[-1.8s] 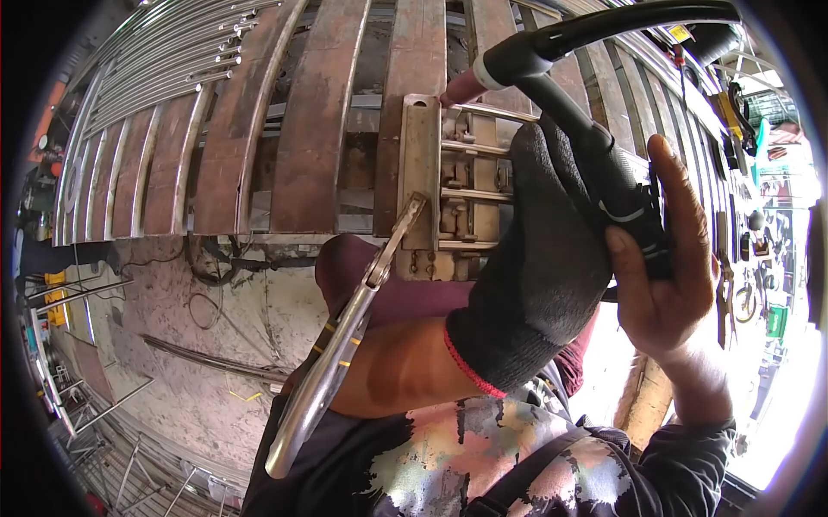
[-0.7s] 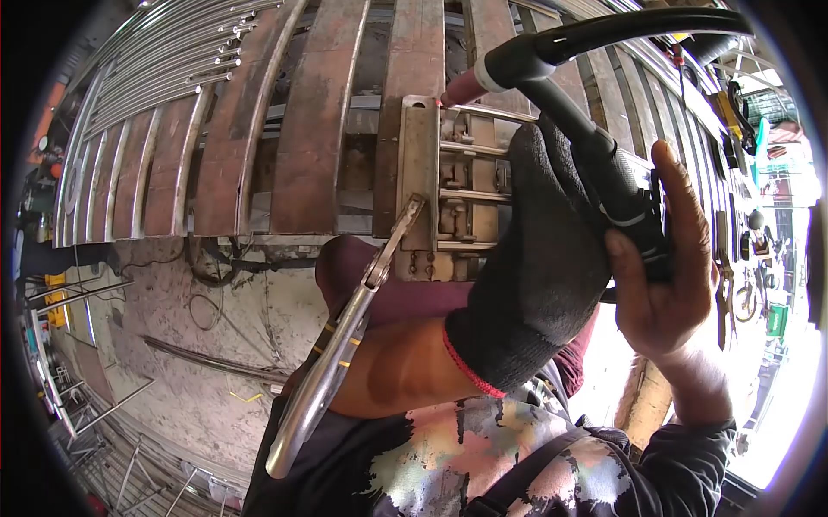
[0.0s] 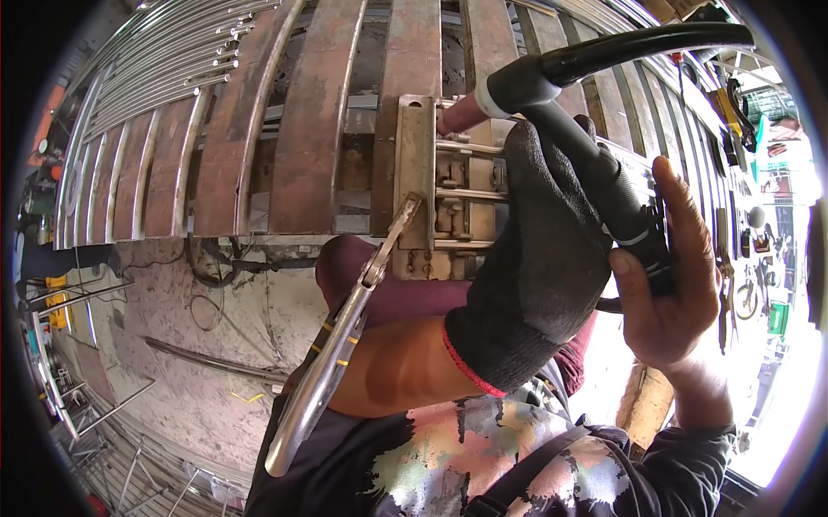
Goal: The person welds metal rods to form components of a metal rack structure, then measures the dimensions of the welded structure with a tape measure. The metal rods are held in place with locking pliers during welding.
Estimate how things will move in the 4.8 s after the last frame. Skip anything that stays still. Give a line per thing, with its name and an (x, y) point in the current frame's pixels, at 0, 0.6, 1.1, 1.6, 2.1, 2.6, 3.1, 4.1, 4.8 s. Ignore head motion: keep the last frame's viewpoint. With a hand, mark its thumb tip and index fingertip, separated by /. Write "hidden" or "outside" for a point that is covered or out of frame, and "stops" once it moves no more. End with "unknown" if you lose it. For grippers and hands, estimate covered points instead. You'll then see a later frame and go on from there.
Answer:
left hand: (548, 231)/(553, 182) (568, 251)/(574, 216) (570, 251)/(575, 221) (566, 243)/(571, 212) (570, 254)/(574, 224) (569, 260)/(575, 219) (581, 229)/(600, 180) (591, 216)/(603, 161) (577, 230)/(586, 177)
right hand: (628, 258)/(662, 172) (624, 259)/(654, 168) (618, 266)/(638, 177) (623, 258)/(655, 172) (622, 258)/(649, 171) (625, 259)/(653, 173) (626, 257)/(662, 173) (626, 257)/(658, 176) (626, 264)/(655, 177)

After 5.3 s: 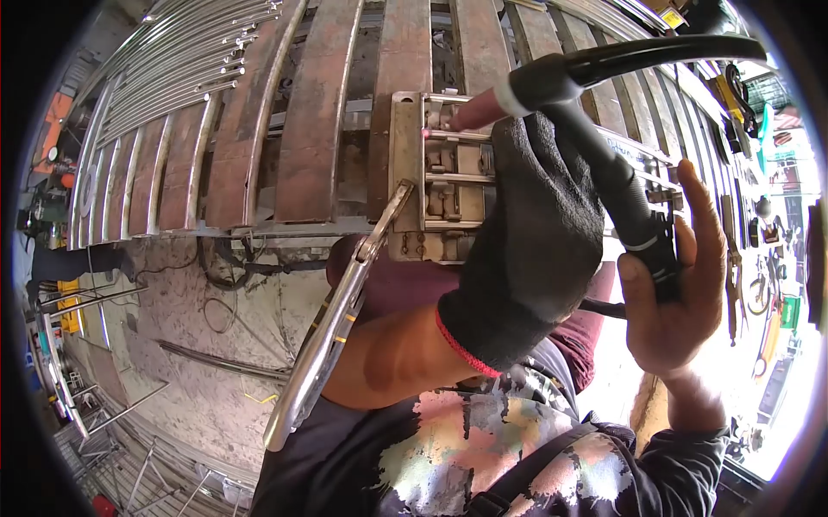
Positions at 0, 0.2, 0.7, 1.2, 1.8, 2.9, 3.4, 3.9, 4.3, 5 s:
black TIG welding torch with pink nozzle: (595, 150) (636, 147) (637, 155) (582, 158) (539, 156) (567, 187) (635, 237) (675, 265) (662, 204) (543, 182)
left hand: (565, 213)/(561, 155) (584, 200)/(577, 133) (548, 227)/(565, 165) (552, 245)/(568, 187) (575, 210)/(578, 173) (545, 232)/(560, 175) (563, 247)/(566, 204) (632, 233)/(625, 218) (598, 240)/(560, 207) (543, 223)/(563, 197)
right hand: (628, 262)/(694, 176) (655, 269)/(722, 188) (656, 286)/(724, 207) (618, 271)/(672, 198) (592, 257)/(631, 181) (592, 284)/(646, 210) (628, 329)/(694, 281) (665, 329)/(734, 287) (659, 309)/(721, 249) (596, 282)/(633, 198)

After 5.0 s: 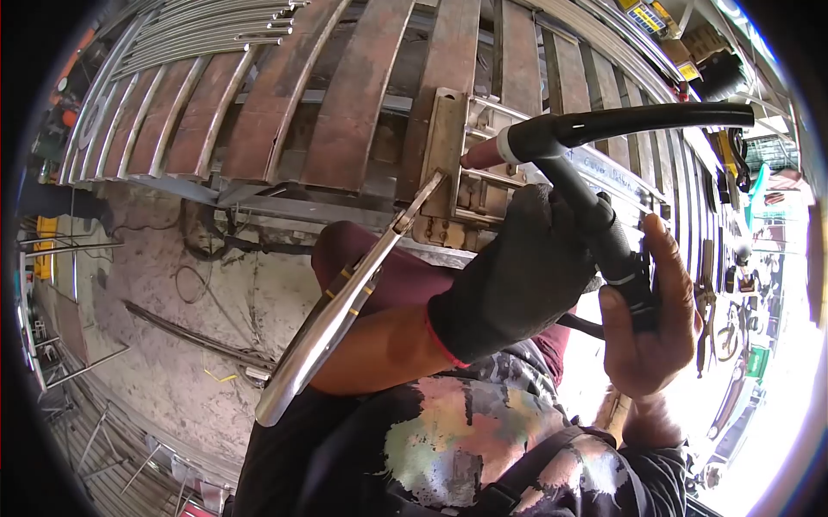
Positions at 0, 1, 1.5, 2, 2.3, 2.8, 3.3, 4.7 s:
black TIG welding torch with pink nozzle: (581, 199) (582, 214) (583, 215) (583, 216) (583, 217) (581, 214) (580, 217) (588, 216)
left hand: (564, 235)/(589, 215) (573, 240)/(594, 212) (573, 238)/(595, 207) (568, 235)/(591, 206) (580, 234)/(606, 207) (587, 250)/(599, 233) (598, 250)/(603, 227) (583, 248)/(599, 214)
right hand: (611, 290)/(653, 225) (612, 309)/(652, 244) (607, 297)/(655, 242) (606, 295)/(654, 238) (610, 306)/(651, 243) (610, 292)/(651, 237) (610, 293)/(638, 240) (606, 310)/(666, 253)

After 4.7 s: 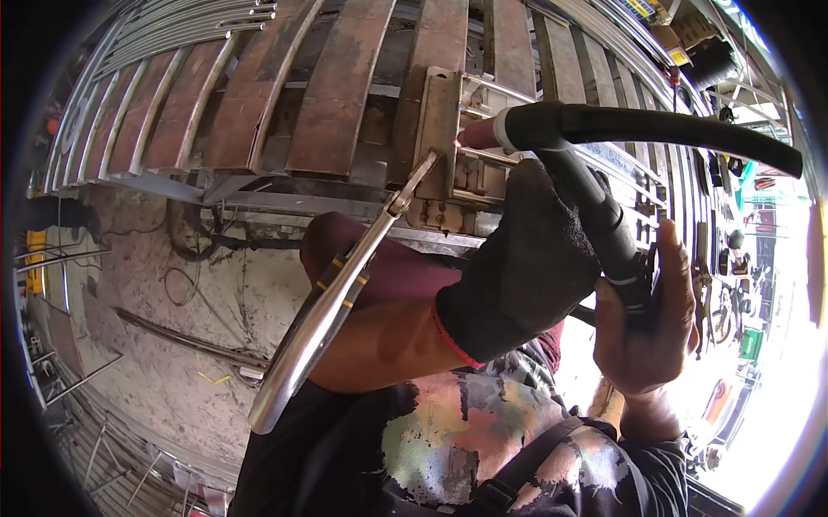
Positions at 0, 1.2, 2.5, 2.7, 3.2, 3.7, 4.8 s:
black TIG welding torch with pink nozzle: (586, 194) (585, 192) (595, 184) (592, 185) (585, 180) (590, 222) (630, 215)
left hand: (580, 229)/(597, 192) (573, 247)/(589, 202) (564, 228)/(588, 196) (559, 227)/(585, 202) (572, 231)/(589, 204) (575, 230)/(590, 180) (560, 222)/(574, 181)
right hand: (608, 291)/(669, 230) (608, 293)/(668, 230) (623, 288)/(675, 216) (621, 286)/(669, 216) (622, 282)/(670, 206) (609, 303)/(656, 241) (626, 303)/(682, 246)

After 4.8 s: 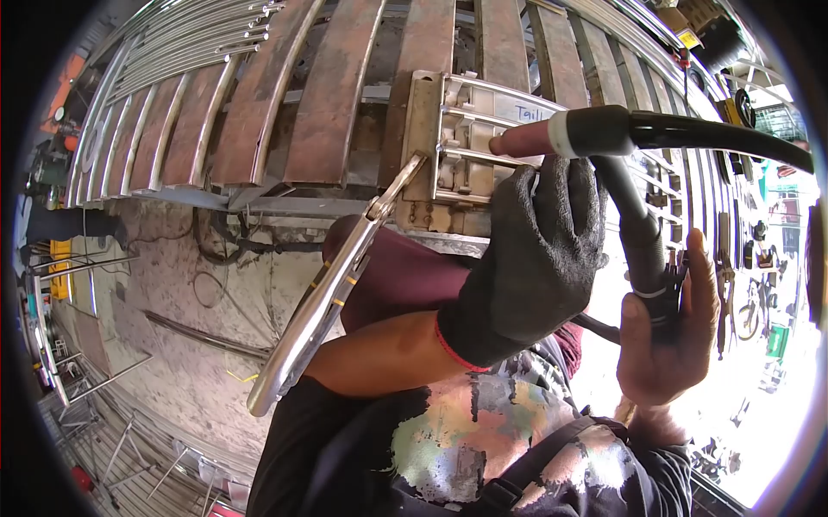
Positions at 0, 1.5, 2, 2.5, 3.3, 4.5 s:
black TIG welding torch with pink nozzle: (631, 207) (616, 207) (584, 220) (572, 224) stops
left hand: (560, 217)/(571, 173) (564, 228)/(585, 179) (559, 228)/(584, 186) (555, 232)/(578, 184) (564, 234)/(592, 184) (567, 210)/(567, 180)
right hand: (630, 302)/(690, 239) (626, 299)/(681, 231) (608, 304)/(655, 238) (601, 305)/(642, 239) stops

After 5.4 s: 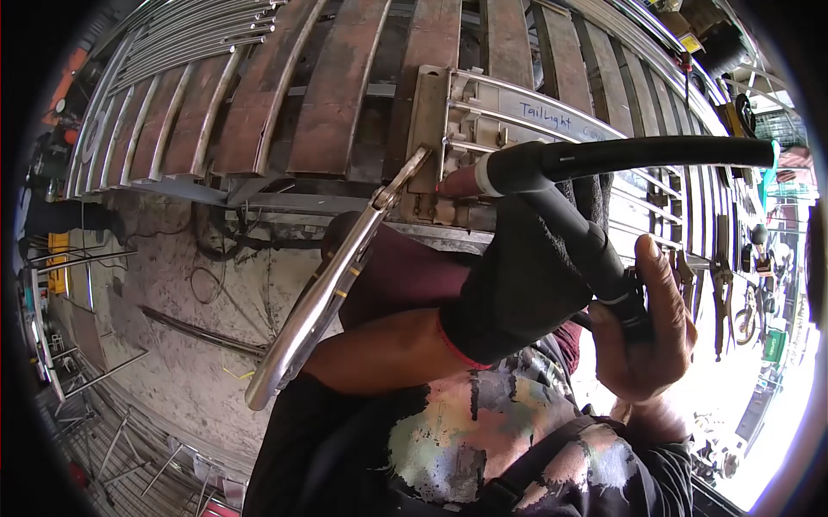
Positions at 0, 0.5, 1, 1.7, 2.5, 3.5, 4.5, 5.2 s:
black TIG welding torch with pink nozzle: (572, 225) (567, 238) (780, 250) (803, 253) (786, 276) hidden (807, 236) (764, 210)
left hand: (570, 260)/(584, 233) (585, 263)/(596, 215) (583, 256)/(589, 173) (660, 246)/(652, 143) (600, 231)/(650, 155) (627, 252)/(661, 160) (622, 248)/(605, 137) (615, 243)/(605, 165)
right hand: (597, 299)/(644, 237) (600, 298)/(641, 243) (754, 338)/(783, 277) (788, 298)/(793, 272) (774, 309)/(777, 288) (753, 410)/(787, 383) unknown

